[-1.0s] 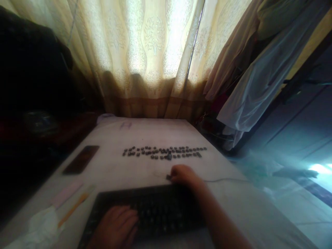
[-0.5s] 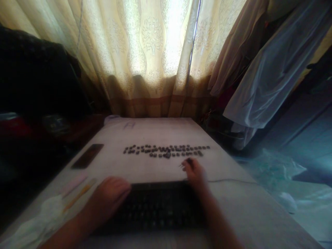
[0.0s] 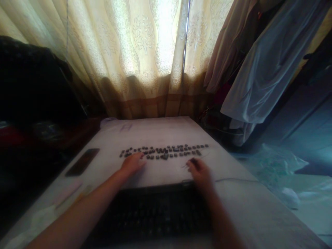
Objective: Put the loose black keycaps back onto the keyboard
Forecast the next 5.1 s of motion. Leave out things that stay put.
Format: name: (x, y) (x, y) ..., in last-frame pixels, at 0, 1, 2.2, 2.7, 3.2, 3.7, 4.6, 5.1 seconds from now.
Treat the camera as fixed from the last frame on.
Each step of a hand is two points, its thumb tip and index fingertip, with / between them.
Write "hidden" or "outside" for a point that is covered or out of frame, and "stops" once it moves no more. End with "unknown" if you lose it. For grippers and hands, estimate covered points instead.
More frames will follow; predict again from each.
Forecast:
wire keycap puller with black handle: (193, 162) (187, 167) (185, 168) (184, 168) (185, 169) (184, 169) (184, 168) (189, 165)
small black keycap: (148, 157) (137, 187) (136, 204) (136, 204) (137, 205) hidden hidden hidden
left hand: (145, 161)/(143, 157) (133, 193)/(137, 189) (134, 207)/(136, 203) (133, 209)/(137, 201) (133, 207)/(135, 206) (134, 206)/(138, 202) (135, 204)/(138, 202) (133, 205)/(140, 199)
right hand: (188, 162)/(188, 162) (182, 169)/(181, 167) (181, 171)/(180, 169) (181, 171)/(180, 169) (181, 171)/(180, 170) (181, 171)/(180, 169) (181, 171)/(181, 171) (186, 170)/(188, 176)

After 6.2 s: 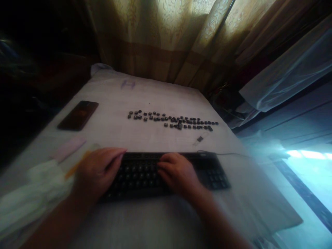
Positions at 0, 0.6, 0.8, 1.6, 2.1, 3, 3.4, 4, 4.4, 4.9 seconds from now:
small black keycap: (166, 125) (166, 125) (166, 125) (166, 125) (166, 125) (165, 124) (169, 142) (169, 166) hidden hidden
left hand: (119, 157)/(124, 152) (111, 153)/(116, 147) (110, 152)/(115, 145) (111, 151)/(114, 145) (110, 152)/(112, 145) unknown
right hand: (160, 170)/(157, 167) (159, 169)/(158, 169) (160, 168)/(159, 172) (165, 167)/(158, 166) (178, 145)/(171, 145) (166, 125)/(166, 125) (171, 144)/(169, 141) (172, 169)/(168, 166) (173, 168)/(170, 169) (172, 167)/(170, 170)

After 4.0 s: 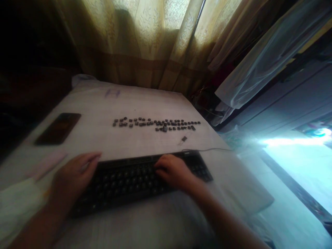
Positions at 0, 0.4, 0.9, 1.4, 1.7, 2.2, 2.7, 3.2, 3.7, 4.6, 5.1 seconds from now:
small black keycap: (157, 129) (157, 129) (157, 129) (157, 129) (157, 129) (157, 129) (157, 129) (157, 129) (157, 129) (162, 155) (165, 163)
right hand: (158, 171)/(154, 169) (159, 170)/(157, 172) (158, 169)/(157, 172) (159, 169)/(157, 173) (157, 169)/(157, 173) (162, 164)/(157, 164) (164, 150)/(160, 150) (160, 132)/(156, 127) (158, 131)/(157, 132) (165, 157)/(160, 155) (166, 167)/(162, 164)

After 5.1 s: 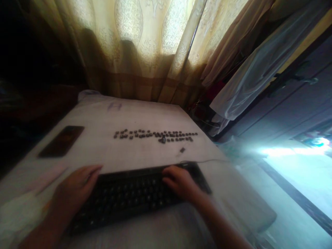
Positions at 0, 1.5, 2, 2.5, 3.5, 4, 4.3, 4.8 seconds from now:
small black keycap: (160, 140) (160, 140) (160, 140) (159, 140) (157, 146) (157, 148) (160, 149) (169, 175)
right hand: (165, 180)/(162, 176) (165, 177)/(159, 176) (170, 156)/(166, 155) (160, 141)/(160, 141) (158, 145)/(158, 145) (158, 148)/(157, 148) (160, 151)/(158, 149) (170, 178)/(167, 174)

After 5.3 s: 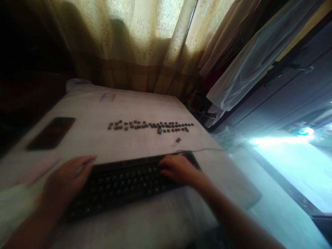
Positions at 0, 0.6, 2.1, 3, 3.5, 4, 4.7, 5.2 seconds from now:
wire keycap puller with black handle: (178, 140) (178, 140) (178, 140) (178, 140) (177, 142) (180, 148) (170, 161) (158, 149)
left hand: (90, 163)/(93, 158) (89, 162)/(93, 158) (90, 163)/(93, 158) (88, 164)/(93, 160) (89, 164)/(92, 159) (86, 164)/(91, 160) (148, 172)/(148, 159) (144, 158)/(144, 160)
right hand: (162, 172)/(159, 169) (162, 170)/(159, 170) (165, 166)/(160, 166) (184, 140)/(177, 138) (179, 139)/(177, 140) (176, 147)/(175, 148) (166, 165)/(165, 164) (160, 161)/(155, 147)

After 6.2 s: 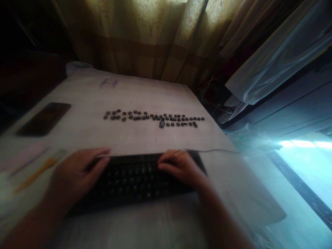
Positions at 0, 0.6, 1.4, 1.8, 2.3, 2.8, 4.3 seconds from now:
wire keycap puller with black handle: (165, 160) (159, 166) (176, 150) (159, 162) (146, 166) (169, 139) (167, 140)
right hand: (158, 166)/(157, 166) (153, 169)/(152, 171) (168, 153)/(167, 153) (151, 166)/(148, 169) (135, 174)/(129, 174) (169, 141)/(166, 139) (124, 167)/(118, 166)

